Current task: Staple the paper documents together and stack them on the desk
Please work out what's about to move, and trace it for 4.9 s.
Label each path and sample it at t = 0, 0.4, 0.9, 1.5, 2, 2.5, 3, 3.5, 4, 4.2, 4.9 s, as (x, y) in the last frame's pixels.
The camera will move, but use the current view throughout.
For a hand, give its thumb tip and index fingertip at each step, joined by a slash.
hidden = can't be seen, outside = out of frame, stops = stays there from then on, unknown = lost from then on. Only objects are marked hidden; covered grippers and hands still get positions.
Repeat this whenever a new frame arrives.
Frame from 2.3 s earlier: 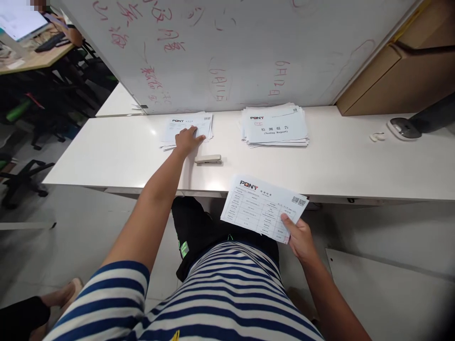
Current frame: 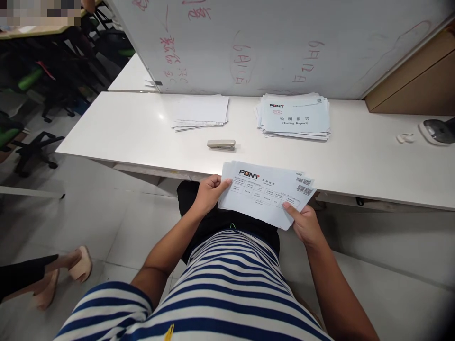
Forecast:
pale blue PONY report sheets: (266, 194) (265, 192) (261, 152) (258, 154) (261, 157) (270, 185) (257, 182) (258, 179) stops
left hand: (231, 180)/(224, 189) (235, 185)/(234, 178) (230, 156)/(231, 151) (235, 159)/(236, 150) (239, 162)/(244, 160) (234, 132)/(236, 127) (239, 139)/(241, 138) stops
right hand: (283, 203)/(282, 197) (284, 199)/(282, 194) (273, 161)/(276, 155) (273, 162)/(272, 158) (272, 170)/(272, 164) (278, 196)/(278, 190) (265, 192)/(265, 187) (267, 190)/(266, 185) (263, 188)/(263, 184) stops

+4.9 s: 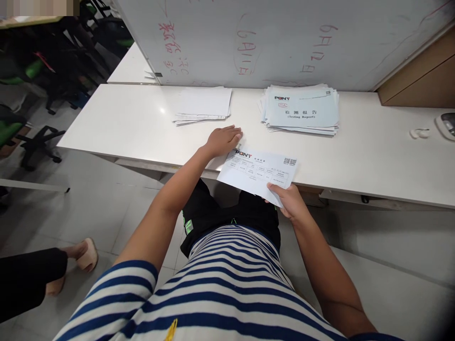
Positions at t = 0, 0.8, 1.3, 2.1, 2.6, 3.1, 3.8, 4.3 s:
pale blue PONY report sheets: (259, 173) (260, 174) (259, 173) (260, 175) (276, 195) (270, 191) (323, 105) (302, 108)
right hand: (266, 184)/(266, 179) (267, 185)/(266, 179) (266, 184)/(266, 180) (267, 185)/(267, 179) (289, 207)/(287, 197) (282, 199)/(280, 191) (327, 123)/(332, 116) (317, 115)/(337, 90)

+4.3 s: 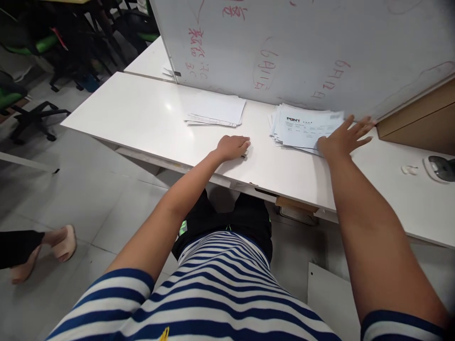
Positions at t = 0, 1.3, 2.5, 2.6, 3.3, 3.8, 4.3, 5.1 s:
white sheets with blank back: (216, 108) (218, 105) (220, 98) (219, 91) (283, 188) (300, 196) (296, 201) (293, 196)
left hand: (250, 142)/(250, 141) (234, 119)/(227, 113) (212, 105)/(206, 108) (209, 98)/(202, 103) (266, 213)/(271, 196) (282, 177)/(281, 167) (267, 191)/(268, 191) (266, 176)/(257, 155)
right hand: (322, 138)/(343, 119) (315, 163)/(349, 152) (314, 164)/(344, 153) (318, 163)/(350, 151) (290, 198)/(289, 193) (304, 210)/(306, 204) (303, 210)/(332, 191) (308, 208)/(305, 218)

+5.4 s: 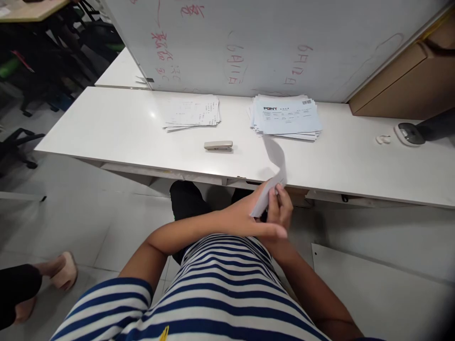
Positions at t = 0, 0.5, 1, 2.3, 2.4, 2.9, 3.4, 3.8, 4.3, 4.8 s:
white sheets with blank back: (272, 176) (251, 174) (286, 172) (269, 173) (265, 172) (259, 167) stops
left hand: (287, 235)/(287, 182) (235, 166)/(237, 166) (240, 180)/(242, 167) (223, 134)/(223, 132) (223, 134)/(223, 131) (227, 130)/(224, 139) (230, 131)/(228, 130) stops
right hand: (261, 209)/(277, 190) (286, 193)/(301, 181) (298, 184)/(298, 177) (260, 191)/(252, 180) (259, 190)/(250, 180) (253, 186)/(244, 178) stops

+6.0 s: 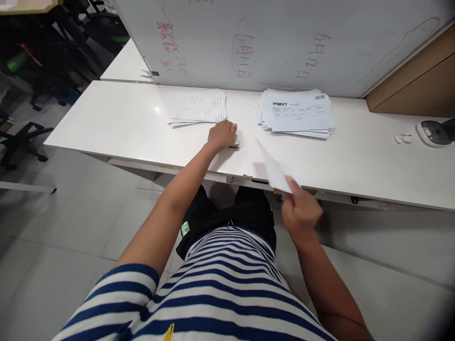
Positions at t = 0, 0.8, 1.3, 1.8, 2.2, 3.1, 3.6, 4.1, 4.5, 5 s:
white sheets with blank back: (274, 169) (338, 193) (329, 197) (343, 99) (294, 109) (299, 110) stops
white printed form sheets: (199, 106) (199, 106) (199, 106) (199, 106) (199, 106) (199, 106) (196, 106) (200, 109) (203, 79) (269, 170)
left hand: (234, 125)/(234, 128) (234, 124)/(234, 128) (233, 124)/(234, 129) (233, 124)/(234, 129) (233, 125)/(233, 129) (235, 125)/(232, 128) (217, 121)/(210, 114) (202, 111)/(205, 117) (184, 80)/(189, 93) (282, 191)/(273, 192)
right hand: (288, 191)/(285, 179) (283, 189)/(271, 194) (279, 195)/(270, 198) (354, 115)/(340, 110) (288, 130)/(282, 123) (261, 158)/(265, 137) (262, 157)/(261, 138) (262, 157)/(262, 139) (262, 156)/(265, 139) (299, 179)/(277, 176)

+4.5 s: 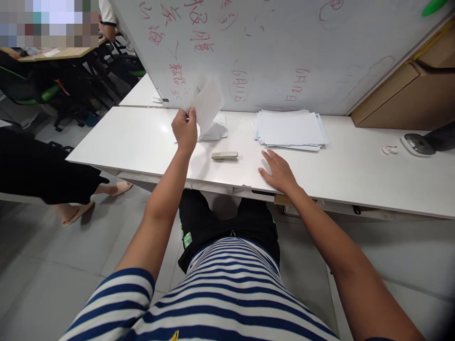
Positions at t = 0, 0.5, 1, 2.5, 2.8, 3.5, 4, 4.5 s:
white printed form sheets: (207, 105) (265, 179) (259, 186) (244, 182) (282, 215) (289, 213) (286, 172) (265, 159)
left hand: (192, 107)/(195, 116) (278, 198)/(271, 200) (265, 182)/(259, 194) (234, 175)/(228, 170) (267, 234)/(270, 200) (252, 201)/(248, 179) (243, 167)/(244, 166) (247, 165)/(247, 167)
right hand: (260, 168)/(262, 152) (292, 187)/(273, 185) (288, 193)/(271, 191) (279, 208)/(275, 212) (287, 214)/(279, 211) (301, 218)/(298, 210) (290, 181)/(291, 175) (275, 171)/(276, 166)

